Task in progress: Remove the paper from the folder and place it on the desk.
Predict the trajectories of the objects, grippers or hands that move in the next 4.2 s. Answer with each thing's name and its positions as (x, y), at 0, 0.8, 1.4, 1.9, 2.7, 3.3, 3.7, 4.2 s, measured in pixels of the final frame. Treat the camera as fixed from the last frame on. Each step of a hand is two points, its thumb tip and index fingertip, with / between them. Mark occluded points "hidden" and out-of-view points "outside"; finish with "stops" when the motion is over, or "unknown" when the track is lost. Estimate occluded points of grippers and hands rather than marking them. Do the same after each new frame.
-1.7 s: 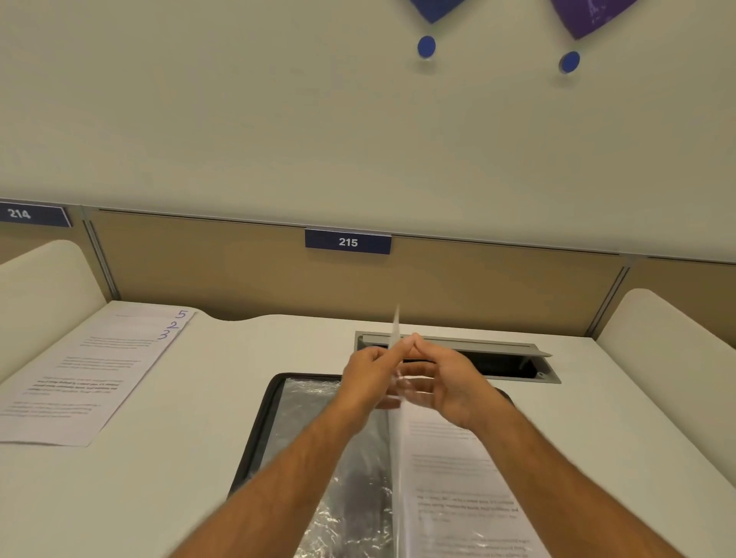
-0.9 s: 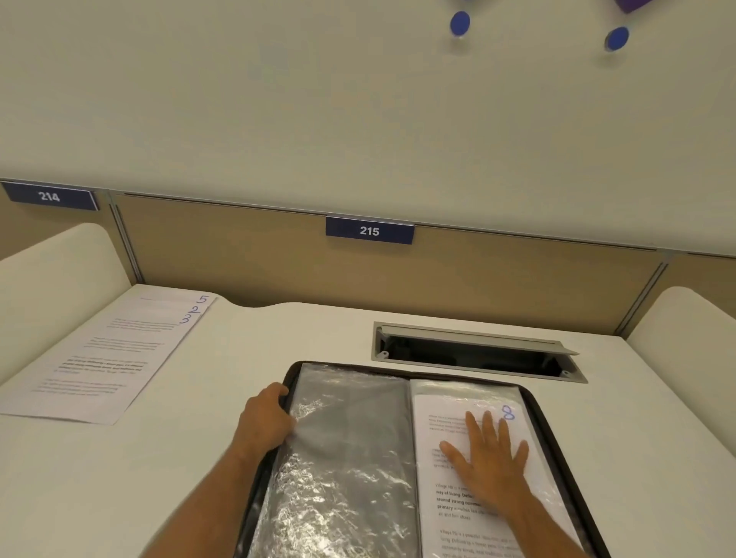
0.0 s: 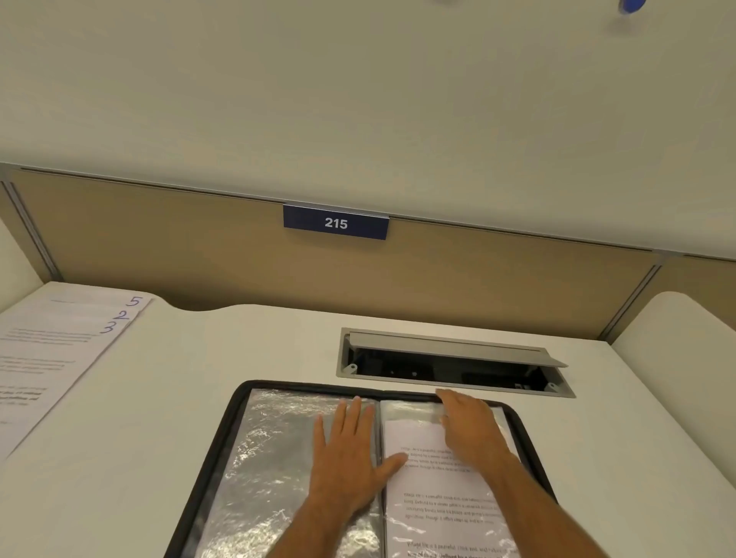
printed sheet marked 8: (451, 506) (451, 506) (451, 506) (458, 490) (454, 341) (411, 315) (337, 340) (193, 370)
left hand: (405, 452)/(367, 398) (406, 461)/(365, 404) (406, 462)/(366, 403) (413, 472)/(369, 430) (419, 481)/(366, 421) (349, 373)/(313, 334) (256, 346)/(261, 353) (78, 351)/(81, 355)
right hand: (438, 417)/(438, 386) (436, 413)/(433, 402) (441, 407)/(436, 410) (434, 421)/(434, 413) (472, 265)/(468, 270) (438, 257)/(420, 236) (362, 252)/(352, 205) (237, 373)/(258, 348)

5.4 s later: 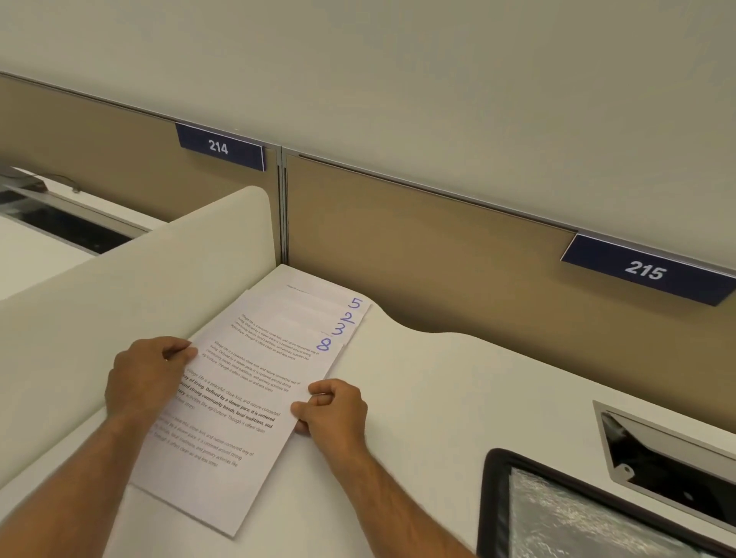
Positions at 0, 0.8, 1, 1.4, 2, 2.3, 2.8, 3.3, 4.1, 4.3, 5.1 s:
printed sheet marked 8: (233, 405) (239, 402) (242, 400) (235, 370) stops
left hand: (192, 347)/(188, 344) (209, 360)/(190, 345) (229, 366)/(208, 341) (324, 401)/(291, 359) outside/(539, 482) outside outside outside outside outside outside/(568, 506)
right hand: (298, 413)/(309, 397) (288, 401)/(307, 386) (307, 389)/(322, 383) (394, 441)/(422, 387) outside outside outside outside outside outside outside

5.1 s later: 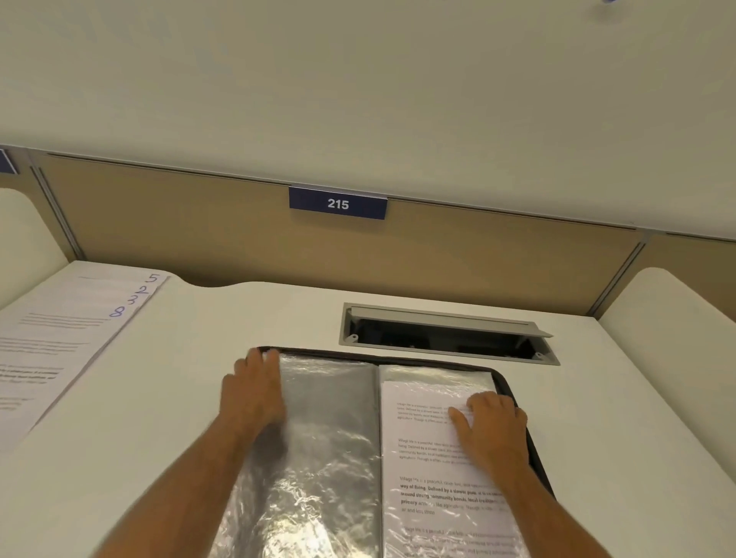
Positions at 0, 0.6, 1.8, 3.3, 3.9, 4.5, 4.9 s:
printed sheet marked 1: (449, 477) (449, 477) (449, 477) (444, 378) (442, 284) (374, 291) (310, 311)
clear plastic sleeve: (319, 460) (305, 444) stops
left hand: (281, 395)/(274, 358) (405, 409)/(370, 363) (406, 419)/(372, 393) (415, 424)/(370, 370) (398, 394)/(371, 364) (320, 298)/(306, 285) (242, 299)/(247, 307)
right hand: (454, 406)/(466, 400) (434, 370)/(432, 352) (429, 371)/(429, 377) (441, 288)/(442, 293) (473, 232)/(458, 221) (399, 221)/(380, 189) (339, 250)/(393, 228)

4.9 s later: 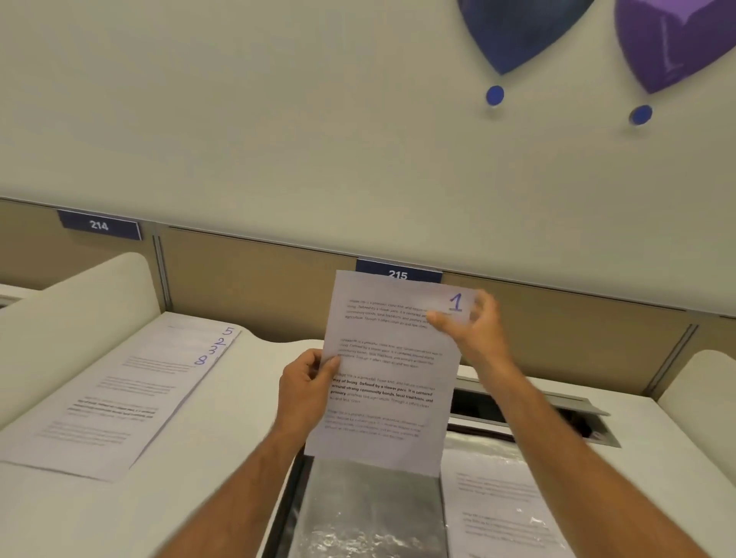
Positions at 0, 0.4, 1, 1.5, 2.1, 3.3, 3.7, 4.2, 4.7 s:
printed sheet marked 1: (389, 373) (290, 380) (140, 428) (109, 445) (107, 439) (110, 422) stops
left hand: (331, 358)/(334, 366) (226, 352)/(234, 359) (85, 387)/(82, 384) (61, 395)/(62, 395) (57, 390)/(59, 389) (145, 372)/(116, 355) (250, 403)/(220, 363) (379, 473)/(347, 422) (415, 533)/(379, 465)
right hand: (420, 322)/(459, 303) (330, 392)/(348, 368) (194, 417)/(193, 400) (163, 428)/(170, 413) (152, 422)/(160, 408) (182, 390)/(224, 349) (262, 423)/(301, 372) (412, 482)/(443, 439) (515, 544)/(523, 498)

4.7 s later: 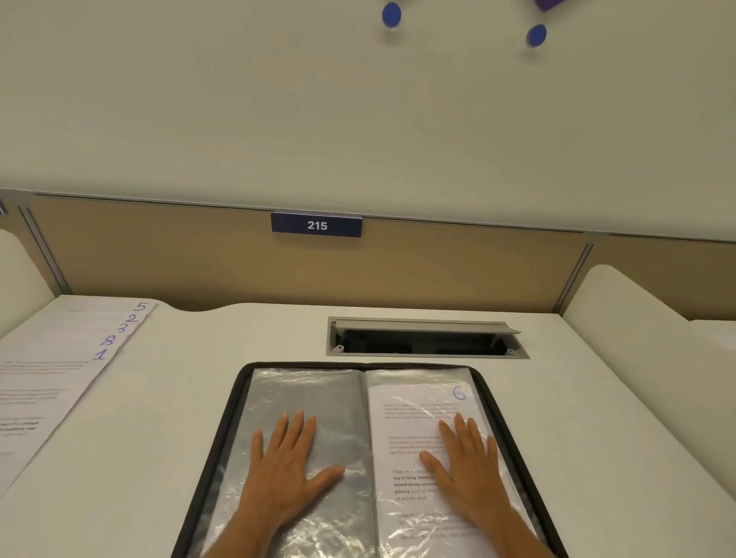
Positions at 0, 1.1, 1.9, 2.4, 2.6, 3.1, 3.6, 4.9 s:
clear plastic sleeve: (443, 465) (452, 458) (296, 473) (301, 468) (304, 466) (297, 450) stops
left hand: (340, 463)/(308, 411) (370, 409)/(352, 395) (274, 391)/(272, 370) (251, 436)/(235, 404) (248, 431)/(237, 404) (371, 409)/(352, 375) (389, 422)/(357, 379) (388, 423)/(357, 383)
right hand: (429, 453)/(444, 415) (450, 397)/(448, 396) (387, 394)/(383, 397) (420, 445)/(445, 415) (428, 436)/(445, 416) (425, 392)/(428, 378) (415, 373)/(412, 358) (417, 374)/(414, 374)

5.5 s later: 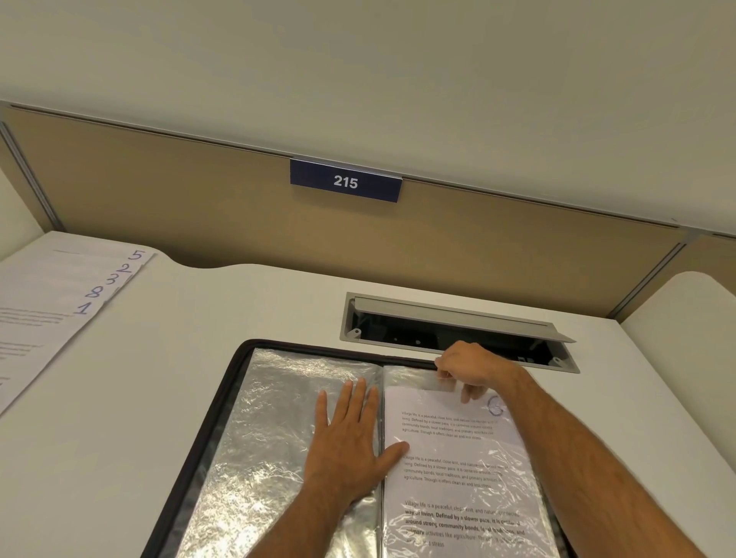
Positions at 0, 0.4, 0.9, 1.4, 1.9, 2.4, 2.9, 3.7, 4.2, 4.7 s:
printed sheet marked 6: (462, 483) (462, 483) (455, 402) (457, 354) (452, 280) (417, 273) (326, 304) (118, 344) outside outside
left hand: (407, 441)/(373, 382) (413, 447)/(372, 381) (420, 463)/(372, 382) (420, 465)/(372, 382) (413, 440)/(369, 378) (359, 344)/(317, 296) (265, 321)/(269, 328) outside outside outside
right hand: (447, 373)/(447, 383) (443, 397)/(443, 392) (451, 305)/(452, 308) (462, 260)/(464, 264) (496, 202)/(493, 210) (460, 187)/(443, 157) (384, 208)/(457, 118) (181, 349)/(179, 327) (43, 390)/(42, 366) (7, 405)/(16, 380)

